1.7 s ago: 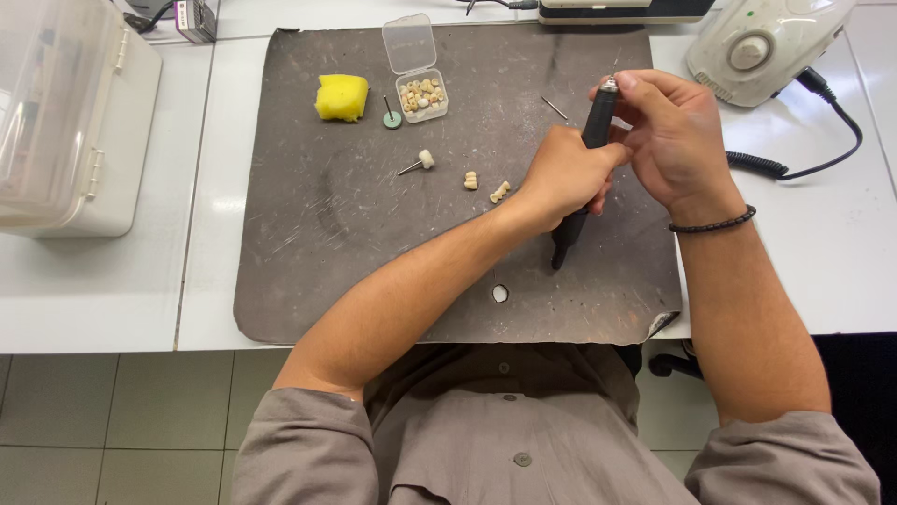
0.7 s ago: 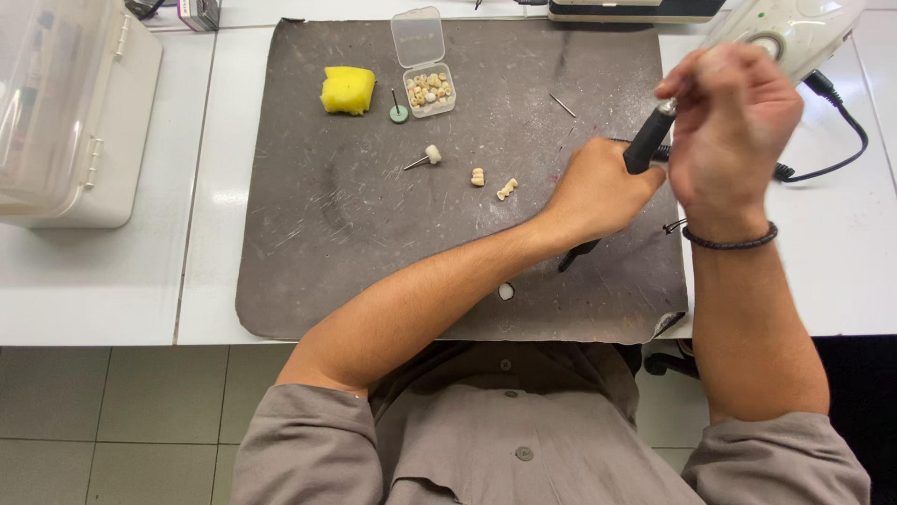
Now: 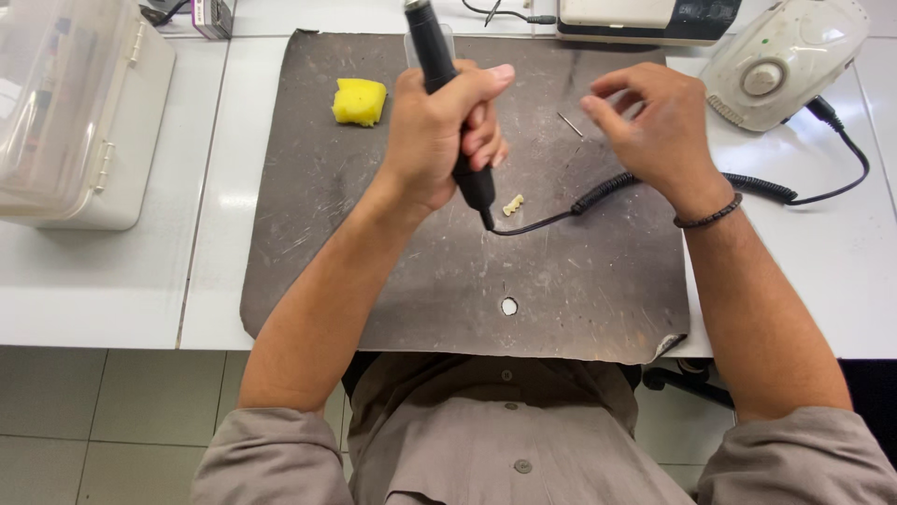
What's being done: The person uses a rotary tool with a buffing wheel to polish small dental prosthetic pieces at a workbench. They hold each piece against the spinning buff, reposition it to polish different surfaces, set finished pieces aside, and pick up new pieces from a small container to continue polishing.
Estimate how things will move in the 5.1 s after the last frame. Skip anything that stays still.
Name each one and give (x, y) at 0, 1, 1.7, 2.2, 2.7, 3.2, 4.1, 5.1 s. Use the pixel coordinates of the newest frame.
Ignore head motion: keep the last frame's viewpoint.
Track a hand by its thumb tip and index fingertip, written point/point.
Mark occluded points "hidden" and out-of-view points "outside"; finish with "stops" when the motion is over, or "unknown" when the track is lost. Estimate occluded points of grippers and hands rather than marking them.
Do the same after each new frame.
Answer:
black rotary tool handpiece: (453, 112) (531, 174) (527, 167) (517, 161) (522, 155) (519, 156) (498, 82) (652, 37)
white buffing wheel on a metal shank: hidden (619, 57) (605, 66) (581, 43) (573, 44) (545, 76) (387, 11) (555, 100)
left hand: (500, 74)/(463, 115) (554, 178)/(539, 196) (549, 166)/(530, 194) (548, 154)/(533, 175) (549, 159)/(536, 178) (545, 161)/(533, 178) (493, 60)/(499, 47) (485, 204)/(491, 176)
right hand: (580, 103)/(593, 90) (630, 63)/(630, 45) (605, 72)/(617, 53) (522, 131)/(590, 35) (525, 120)/(583, 39) (520, 116)/(551, 72) (502, 125)/(524, 84) (627, 24)/(626, 36)

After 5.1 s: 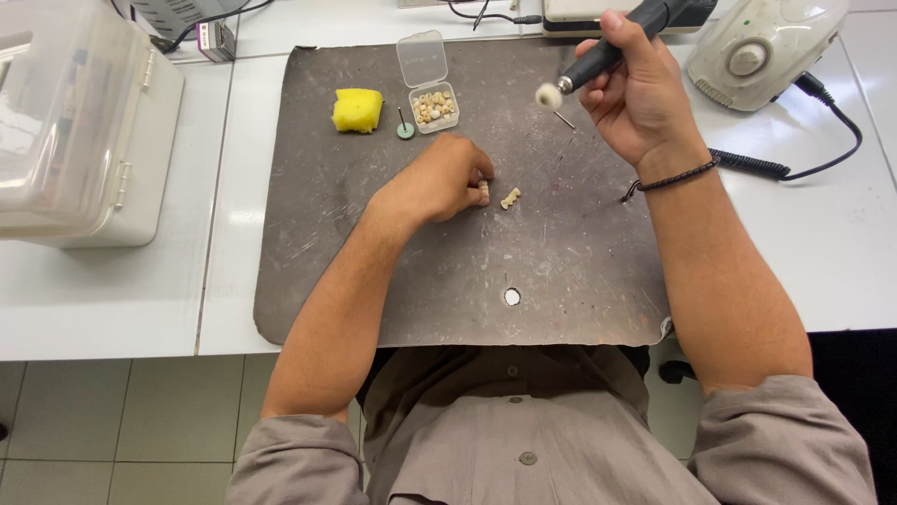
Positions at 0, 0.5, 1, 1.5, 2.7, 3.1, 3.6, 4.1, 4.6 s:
black rotary tool handpiece: (638, 28) (864, 23) (872, 23) (841, 32) (827, 35) (822, 35) (823, 35) (827, 54) (833, 81)
white buffing wheel on a metal shank: (548, 95) outside hidden hidden hidden hidden hidden hidden (692, 53)
short ivory dental bridge piece: (484, 189) (484, 188) (485, 190) (484, 187) (482, 187) (482, 187) (482, 186) (506, 155) (530, 118)
left hand: (486, 203)/(491, 175) (488, 198)/(478, 185) (487, 199)/(478, 187) (488, 199)/(478, 187) (487, 198)/(477, 188) (488, 198)/(477, 187) (487, 198)/(476, 187) (517, 164)/(512, 152) (521, 134)/(533, 99)
right hand: (613, 18)/(613, 30) (877, 49)/(812, 54) (771, 30)/outside (749, 47)/outside (743, 40)/outside (744, 40)/outside (744, 36)/outside outside (764, 58)/(763, 41)

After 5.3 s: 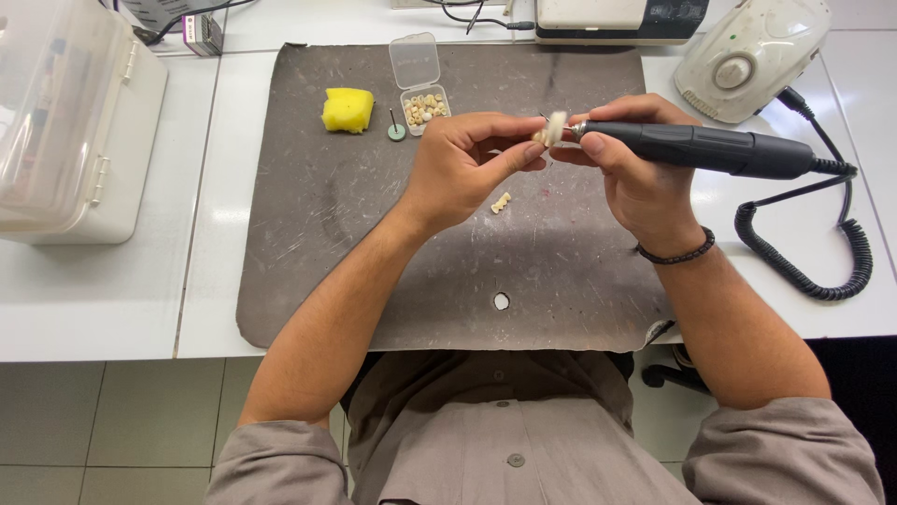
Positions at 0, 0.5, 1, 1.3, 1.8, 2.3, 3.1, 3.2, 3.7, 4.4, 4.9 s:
black rotary tool handpiece: (697, 147) (682, 149) (682, 153) (679, 156) (704, 146) (699, 147) (694, 152) (694, 152) (711, 143) stops
right hand: (591, 136)/(596, 115) (583, 139)/(588, 111) (578, 143)/(583, 114) (575, 146)/(581, 117) (601, 131)/(603, 108) (590, 138)/(594, 115) (581, 145)/(586, 126) (580, 147)/(584, 128) (600, 134)/(603, 111) (590, 145)/(596, 132) (597, 147)/(602, 131)

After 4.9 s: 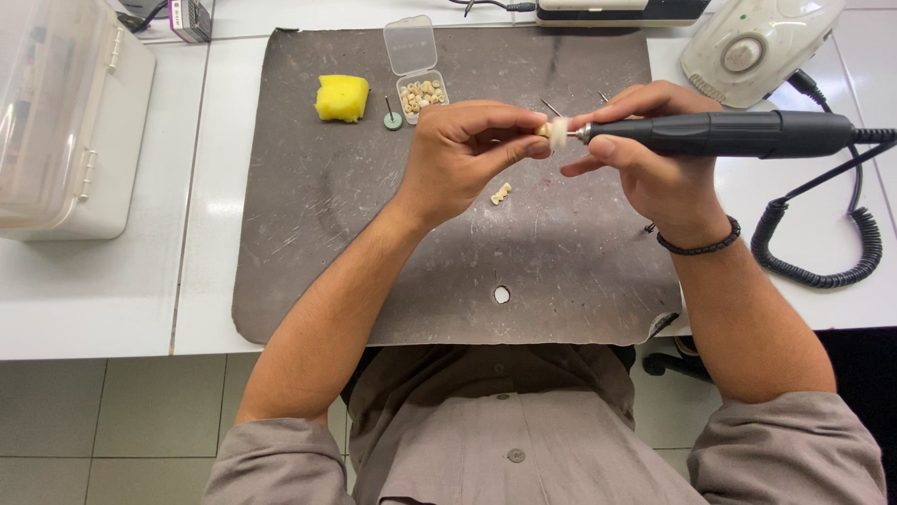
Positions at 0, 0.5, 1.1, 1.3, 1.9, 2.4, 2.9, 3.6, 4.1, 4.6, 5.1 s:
black rotary tool handpiece: (718, 135) (714, 141) (723, 140) (717, 147) (713, 161) (721, 161) (698, 178) (727, 149) (715, 153) (723, 153) (718, 161)
white buffing wheel on a metal shank: (558, 133) (557, 125) (572, 110) (567, 116) (559, 119) (569, 113) (556, 116) (572, 116) (557, 125) (567, 120) (556, 129)
left hand: (535, 144)/(544, 125) (535, 142)/(546, 121) (542, 150)/(547, 130) (541, 149)/(545, 135) (540, 150)/(541, 139) (537, 150)/(542, 139) (539, 148)/(542, 137) (534, 139)/(545, 121) (531, 137)/(542, 119) (535, 137)/(546, 105) (536, 138)/(547, 111)
right hand: (600, 135)/(605, 119) (593, 136)/(600, 118) (610, 127)/(613, 109) (602, 132)/(607, 111) (590, 144)/(602, 125) (601, 132)/(610, 114) (582, 145)/(596, 119) (604, 133)/(613, 116) (592, 138)/(600, 117) (599, 135)/(608, 121) (590, 145)/(602, 123)

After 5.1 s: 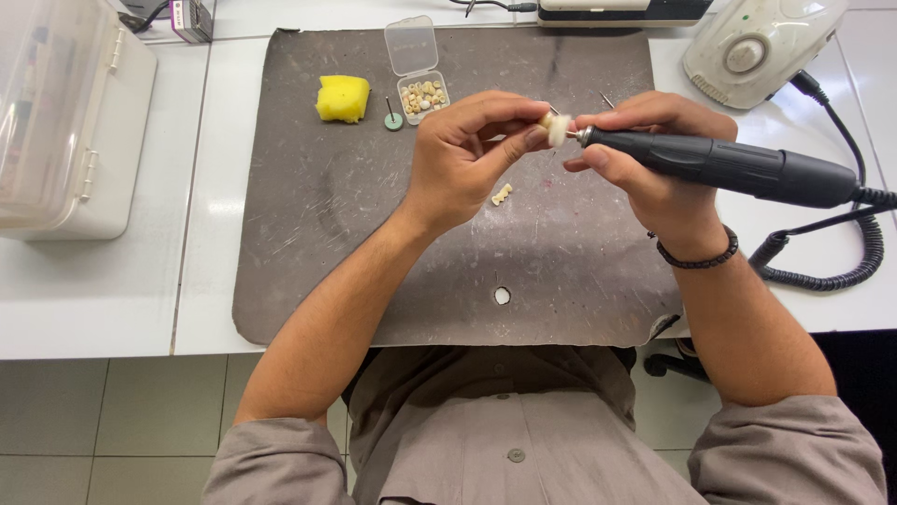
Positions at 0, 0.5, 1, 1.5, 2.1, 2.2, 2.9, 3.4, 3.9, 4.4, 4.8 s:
black rotary tool handpiece: (720, 163) (728, 159) (727, 156) (732, 145) (737, 155) (731, 162) (729, 163) (733, 166) (710, 178) (702, 179) (717, 174)
white buffing wheel on a metal shank: (558, 130) (574, 116) (566, 127) (570, 124) (577, 119) (569, 125) (572, 118) (580, 107) (567, 111) (565, 110) (577, 100)
right hand: (592, 146)/(603, 124) (607, 135)/(614, 119) (603, 141)/(611, 121) (610, 135)/(614, 118) (613, 136)/(622, 121) (602, 142)/(616, 125) (601, 143)/(615, 121) (611, 134)/(624, 108) (594, 146)/(610, 115) (594, 141)/(609, 113) (605, 134)/(623, 106)

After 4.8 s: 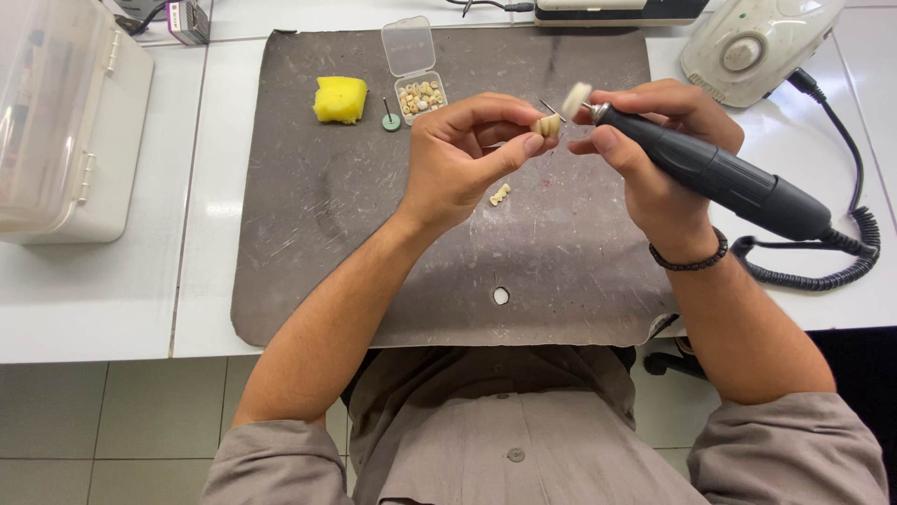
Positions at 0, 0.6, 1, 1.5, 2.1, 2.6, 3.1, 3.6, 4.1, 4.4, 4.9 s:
black rotary tool handpiece: (715, 173) (713, 180) (723, 171) (729, 164) (717, 162) (718, 163) (723, 161) (724, 164) (741, 123) (732, 131) (746, 133)
white buffing wheel on a metal shank: (575, 100) (555, 135) (559, 135) (560, 143) (560, 128) (564, 118) (567, 123) (560, 141) (602, 68) (595, 74) (607, 70)
short ivory dental bridge piece: (547, 125) (541, 130) (543, 128) (546, 131) (548, 135) (546, 122) (547, 131) (545, 106) (327, 195) (327, 195) hidden
left hand: (535, 141)/(540, 117) (534, 140)/(542, 121) (532, 139)/(541, 121) (533, 138)/(541, 121) (538, 145)/(540, 130) (535, 129)/(546, 111) (538, 144)/(547, 120) (536, 150)/(546, 137) (523, 151)/(521, 155) (524, 116)/(523, 123) (298, 139)/(277, 121)
right hand: (603, 133)/(620, 105) (587, 155)/(600, 129) (594, 150)/(605, 125) (601, 151)/(611, 130) (600, 147)/(605, 129) (600, 136)/(607, 122) (606, 140)/(612, 122) (600, 149)/(606, 131) (635, 88)/(648, 75) (630, 101)/(641, 83) (643, 93)/(655, 77)

